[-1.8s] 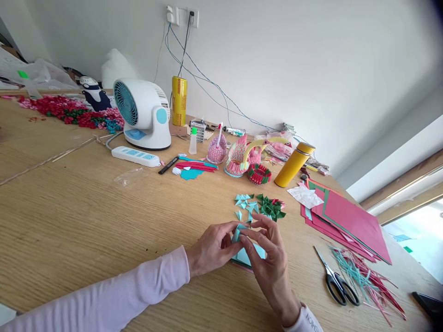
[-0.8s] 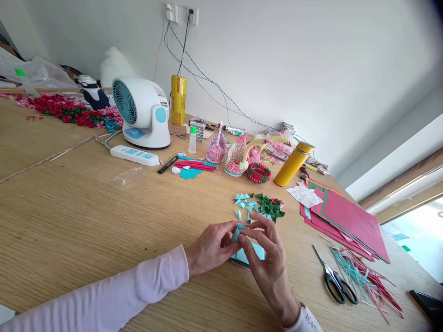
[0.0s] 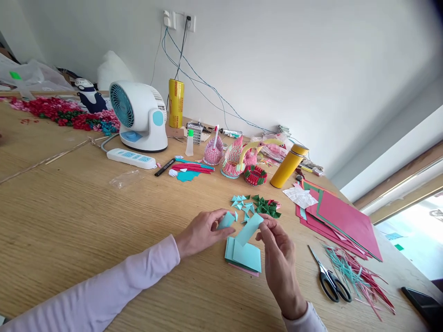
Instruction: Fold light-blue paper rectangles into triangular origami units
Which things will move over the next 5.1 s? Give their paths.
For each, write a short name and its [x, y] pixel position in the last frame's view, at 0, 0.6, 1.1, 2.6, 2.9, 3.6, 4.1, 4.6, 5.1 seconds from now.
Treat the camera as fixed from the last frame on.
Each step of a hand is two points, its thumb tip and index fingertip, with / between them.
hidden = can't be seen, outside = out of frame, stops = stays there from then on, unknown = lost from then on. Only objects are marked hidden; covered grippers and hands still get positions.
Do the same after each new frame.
light-blue paper rectangle: [249, 230] [248, 223] [246, 227] [246, 229] [247, 229] [242, 239] [243, 239] [243, 243] [243, 238]
light-blue paper rectangle: [226, 220] [219, 220] [212, 219] stops
left hand: [235, 231]/[233, 220] [251, 222]/[245, 224] [249, 231]/[240, 237] [244, 230]/[239, 236] [244, 234]/[241, 239] [243, 232]/[239, 240] [246, 239]/[244, 236] [244, 243]/[241, 236] [248, 243]/[240, 234]
right hand: [263, 224]/[257, 228] [260, 223]/[254, 221] [245, 227]/[246, 230] [244, 232]/[250, 241] [244, 232]/[246, 244] [246, 234]/[242, 237] [248, 236]/[242, 236] [244, 234]/[241, 243] [249, 230]/[244, 237]

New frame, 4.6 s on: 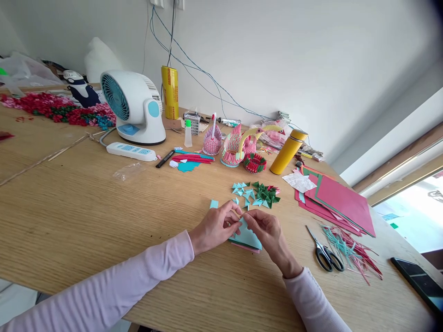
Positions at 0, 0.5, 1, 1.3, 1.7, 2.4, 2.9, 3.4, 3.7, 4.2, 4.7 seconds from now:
light-blue paper rectangle: [243, 224] [243, 220] [243, 220] [243, 221] [242, 217] [243, 217] [237, 216] [244, 211] [236, 210] stops
left hand: [244, 225]/[241, 218] [248, 224]/[241, 217] [244, 220]/[244, 224] [244, 220]/[243, 225] [244, 215]/[241, 223] [242, 212]/[244, 223] [245, 218]/[239, 222] [235, 203]/[231, 221] [240, 208]/[239, 220] [240, 210]/[242, 223] [245, 219]/[242, 223]
right hand: [244, 216]/[242, 224] [249, 212]/[244, 220] [247, 213]/[244, 218] [247, 214]/[245, 220] [253, 211]/[246, 212] [250, 213]/[246, 213] [247, 217]/[244, 212] [253, 218]/[248, 216] [246, 226]/[236, 222] [245, 218]/[245, 222] [245, 215]/[246, 219]

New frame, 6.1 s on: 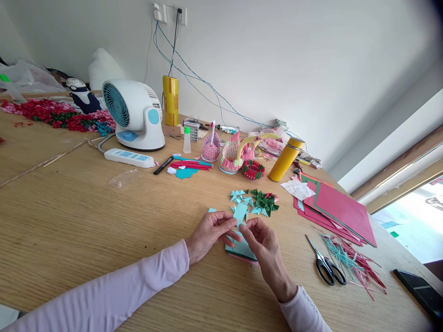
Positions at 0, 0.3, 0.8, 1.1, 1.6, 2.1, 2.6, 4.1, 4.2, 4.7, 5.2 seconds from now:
light-blue paper rectangle: [240, 215] [245, 222] [241, 226] [242, 228] [242, 229] [243, 231] [243, 234] [242, 219] [242, 221] [242, 224] [239, 219]
left hand: [241, 222]/[238, 225] [243, 228]/[244, 231] [242, 226]/[240, 233] [241, 226]/[240, 233] [244, 231]/[241, 233] [243, 231]/[241, 233] [243, 230]/[243, 229] [240, 221]/[238, 220] [240, 221]/[239, 224] [241, 221]/[238, 227] [238, 220]/[236, 216]

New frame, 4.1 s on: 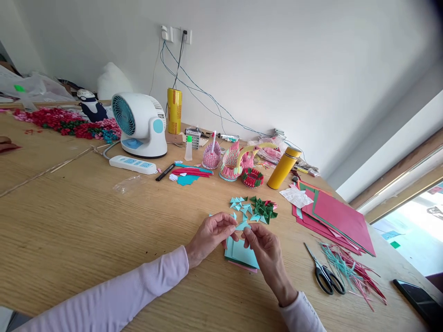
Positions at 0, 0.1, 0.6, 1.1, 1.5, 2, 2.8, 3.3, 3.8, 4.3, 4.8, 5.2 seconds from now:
light-blue paper rectangle: [242, 226] [242, 228] [241, 230] [238, 225] [239, 238] [239, 228] [240, 237] [239, 238] stops
left hand: [239, 227]/[237, 227] [239, 227]/[238, 231] [240, 228]/[238, 234] [237, 227]/[235, 223] [239, 232]/[237, 235] [241, 233]/[238, 234] [242, 237]/[242, 243] [241, 238]/[242, 242] [240, 234]/[239, 238] stops
right hand: [246, 229]/[242, 237] [244, 232]/[242, 238] [242, 235]/[247, 235] [242, 234]/[243, 246] [243, 239]/[238, 238] [241, 234]/[239, 235] [245, 232]/[242, 238] [242, 234]/[242, 241] [242, 232]/[240, 237] [244, 235]/[239, 237] [243, 235]/[240, 237] [243, 238]/[236, 238]

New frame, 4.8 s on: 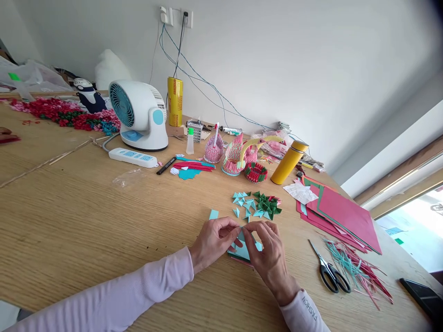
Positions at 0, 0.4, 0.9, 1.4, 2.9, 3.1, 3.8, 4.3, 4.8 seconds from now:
left hand: [245, 231]/[243, 236] [245, 228]/[241, 233] [242, 222]/[240, 230] [240, 219]/[241, 232] [246, 230]/[241, 231] [244, 226]/[242, 232] [246, 230]/[242, 235] [247, 234]/[239, 222] [246, 234]/[239, 226]
right hand: [247, 231]/[244, 234] [246, 234]/[239, 234] [246, 234]/[238, 232] [245, 229]/[243, 235] [246, 229]/[244, 231] [246, 231]/[245, 234] [245, 229]/[244, 224] [251, 227]/[245, 228] [247, 232]/[242, 233]

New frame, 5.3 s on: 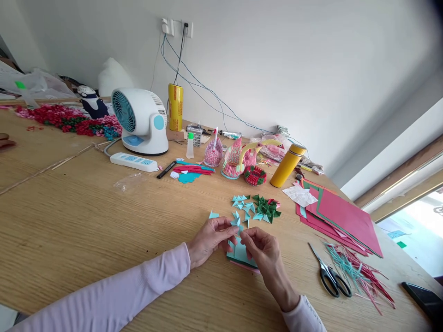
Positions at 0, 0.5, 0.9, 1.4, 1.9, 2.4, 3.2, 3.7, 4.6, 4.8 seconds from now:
light-blue paper rectangle: [237, 224] [239, 227] [240, 230] [240, 230] [238, 231] [238, 230] [241, 231] [242, 235] stops
left hand: [241, 229]/[239, 233] [243, 235]/[242, 235] [245, 239]/[242, 239] [247, 238]/[239, 226] [247, 238]/[238, 227] [248, 239]/[238, 226] [245, 231]/[242, 233] stops
right hand: [241, 233]/[240, 242] [246, 240]/[239, 240] [244, 240]/[242, 242] [244, 239]/[244, 233] [244, 237]/[245, 223] [244, 235]/[247, 222] [246, 232]/[245, 225] [247, 232]/[246, 232] [247, 230]/[244, 226] [246, 231]/[245, 226]

